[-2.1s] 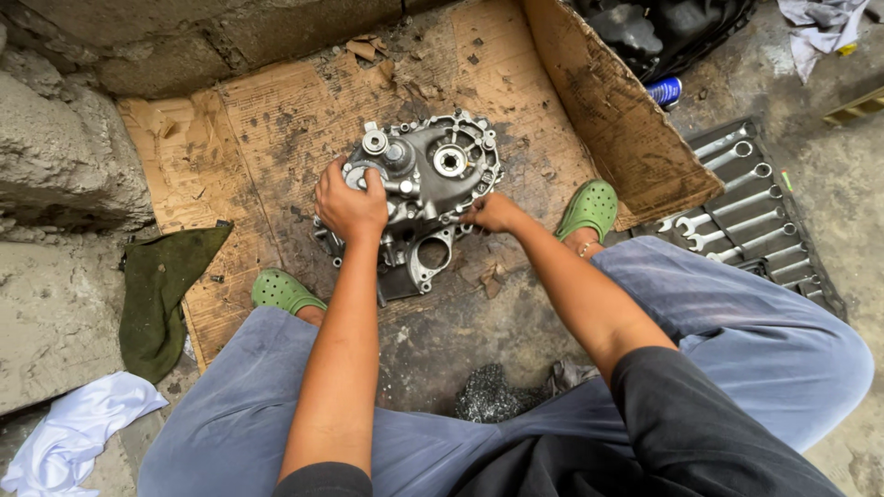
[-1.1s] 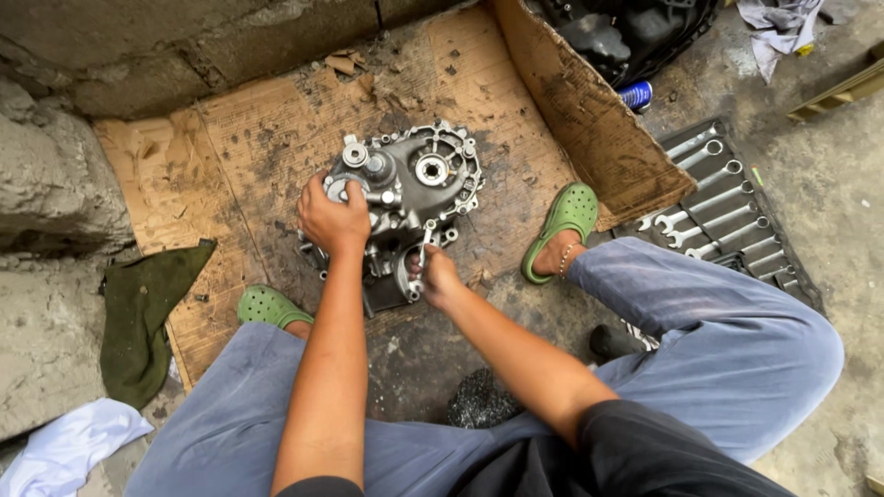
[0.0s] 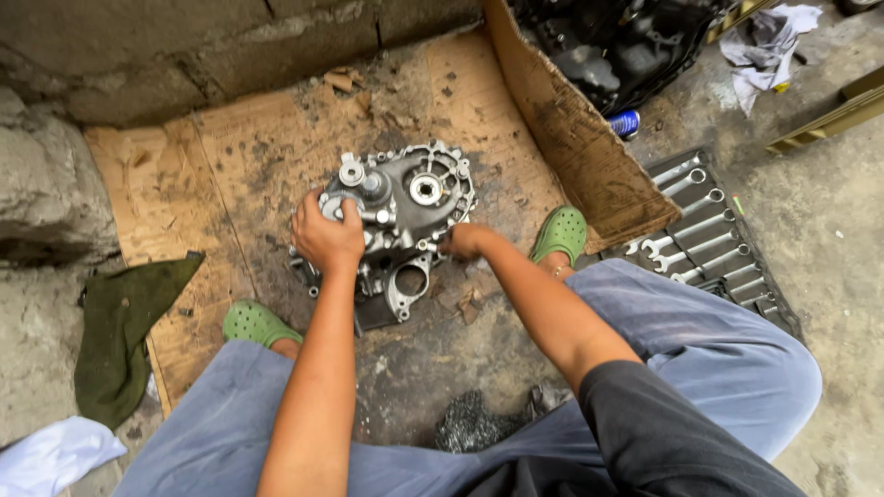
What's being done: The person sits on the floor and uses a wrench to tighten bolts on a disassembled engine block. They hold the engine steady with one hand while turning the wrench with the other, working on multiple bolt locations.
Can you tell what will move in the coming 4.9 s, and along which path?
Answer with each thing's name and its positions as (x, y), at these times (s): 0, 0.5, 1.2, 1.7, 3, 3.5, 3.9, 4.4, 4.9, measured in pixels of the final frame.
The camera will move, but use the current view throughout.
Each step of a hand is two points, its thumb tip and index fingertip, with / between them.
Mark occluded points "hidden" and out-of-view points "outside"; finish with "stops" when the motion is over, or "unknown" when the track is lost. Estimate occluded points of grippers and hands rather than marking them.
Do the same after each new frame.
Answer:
silver combination wrench: (445, 243) (409, 271) (440, 236) (424, 282) (447, 242) (407, 277) (447, 254) (443, 248) (399, 274)
right hand: (429, 254)/(446, 254) (414, 242)/(403, 245) (432, 247)/(446, 239) (422, 250)/(414, 264) (430, 245)/(455, 247) (412, 251)/(402, 261) (434, 253)/(451, 261) (430, 253)/(455, 261) (405, 249)/(401, 251)

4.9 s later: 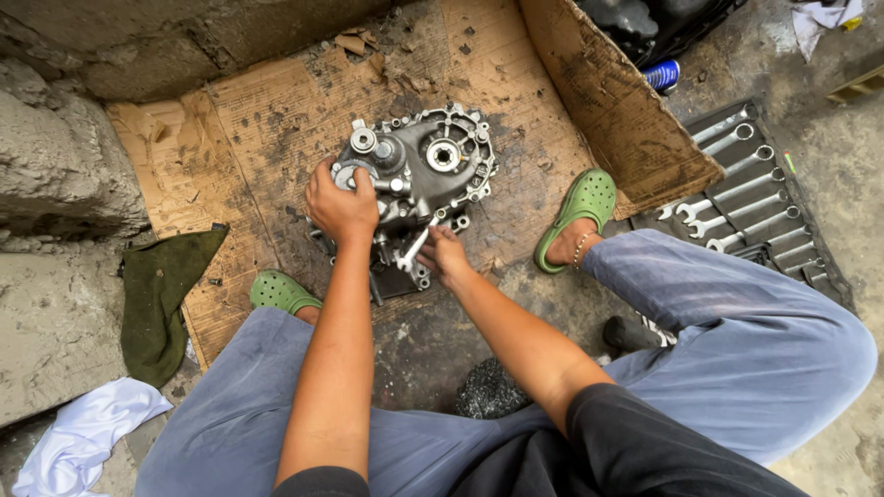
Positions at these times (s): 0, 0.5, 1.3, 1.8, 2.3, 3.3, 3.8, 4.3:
silver combination wrench: (418, 243) (468, 216) (417, 241) (467, 211) (463, 205) (419, 243) (464, 228) (463, 206)
right hand: (424, 217)/(420, 219) (458, 216)/(462, 222) (423, 218)/(420, 223) (456, 216)/(463, 214) (449, 217)/(461, 214) (430, 211)/(423, 214) (444, 228)/(452, 227) (447, 214)/(465, 210)

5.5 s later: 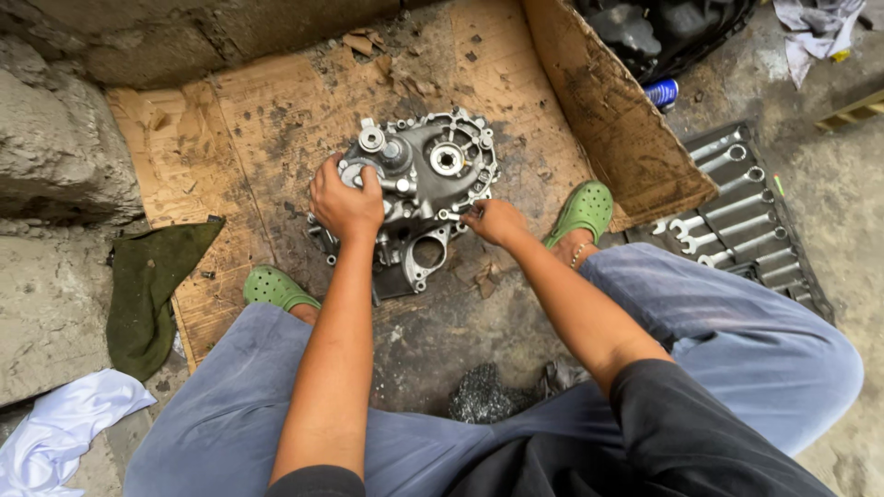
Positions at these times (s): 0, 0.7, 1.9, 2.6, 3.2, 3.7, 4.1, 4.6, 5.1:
silver combination wrench: (466, 215) (469, 246) (428, 254) (427, 243) (463, 224) (471, 244) (469, 246) (469, 246) (460, 244)
right hand: (458, 220)/(474, 219) (445, 225)/(446, 236) (441, 229)/(420, 245) (441, 220)/(417, 233) (446, 222)/(462, 234) (446, 225)/(458, 246) (447, 228)/(459, 248) (448, 226)/(468, 252) (445, 227)/(447, 235)

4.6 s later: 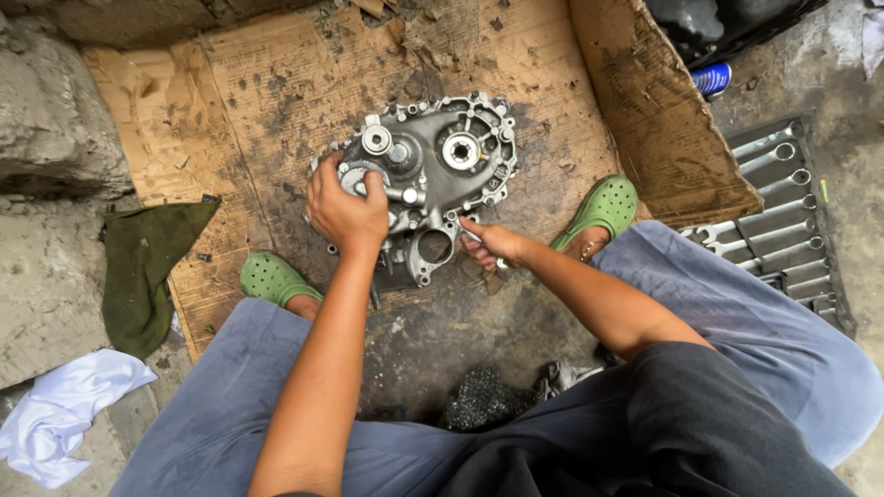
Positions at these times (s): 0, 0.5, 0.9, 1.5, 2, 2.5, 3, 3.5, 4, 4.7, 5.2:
silver combination wrench: (478, 240) (469, 238) (487, 212) (517, 194) (515, 184) (512, 192) (511, 193) (518, 177) (449, 229) (404, 265) (442, 226)
left hand: (370, 171)/(339, 154) (365, 166)/(336, 150) (363, 163)/(336, 146) (361, 162)/(335, 145) (361, 165)/(335, 146) (360, 166)/(334, 147) (361, 169)/(333, 150) (375, 157)/(348, 144) (388, 151)/(357, 138) stops
right hand: (458, 218)/(477, 246) (454, 220)/(455, 227) (474, 213)/(481, 213) (499, 202)/(526, 207) (495, 191)/(521, 185) (499, 201)/(527, 192) (496, 207)/(522, 190) (504, 188)/(533, 191) (445, 227)/(455, 222) (399, 248)/(400, 246) (436, 229)/(447, 222)

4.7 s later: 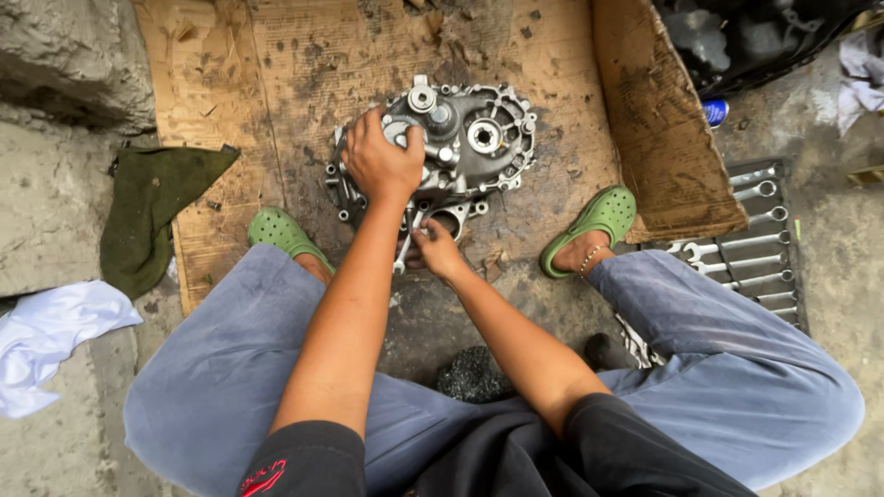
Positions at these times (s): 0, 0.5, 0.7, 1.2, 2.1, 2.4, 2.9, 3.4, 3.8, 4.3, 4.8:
silver combination wrench: (409, 242) (451, 209) (450, 207) (407, 238) (443, 221) (404, 242) (445, 204) (421, 247) (439, 230) (444, 205) (421, 246)
right hand: (407, 224)/(408, 222) (445, 211)/(456, 207) (445, 212)/(460, 220) (407, 223)/(407, 226) (432, 212)/(434, 216) (409, 217)/(405, 219) (437, 209)/(451, 213) (416, 212)/(418, 217) (423, 220)/(424, 227) (431, 212)/(443, 217) (414, 210)/(417, 222)

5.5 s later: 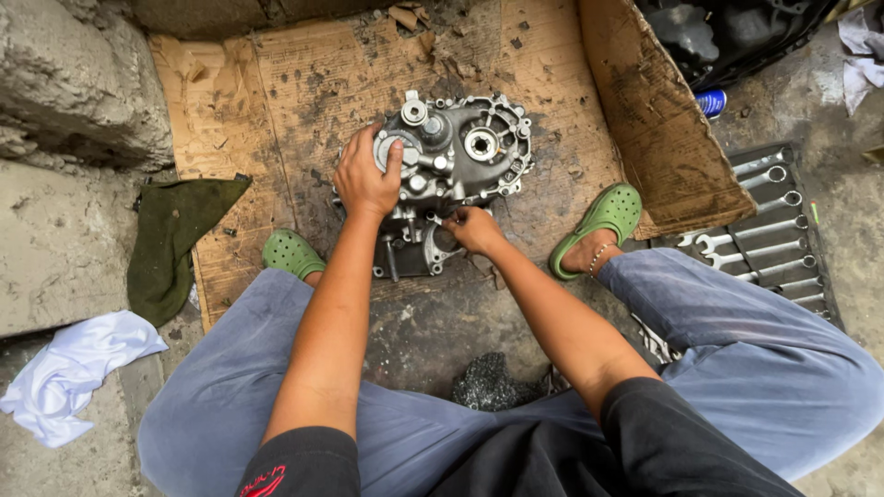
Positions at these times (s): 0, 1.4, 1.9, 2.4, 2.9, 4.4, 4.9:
silver combination wrench: (450, 221) (422, 256) (450, 219) (448, 251) (452, 260) (452, 217) (435, 256)
right hand: (435, 220)/(447, 219) (418, 223)/(419, 236) (439, 223)/(452, 226) (426, 222)/(426, 228) (434, 231)/(432, 237) (437, 219)/(448, 228) (424, 218)/(427, 224)

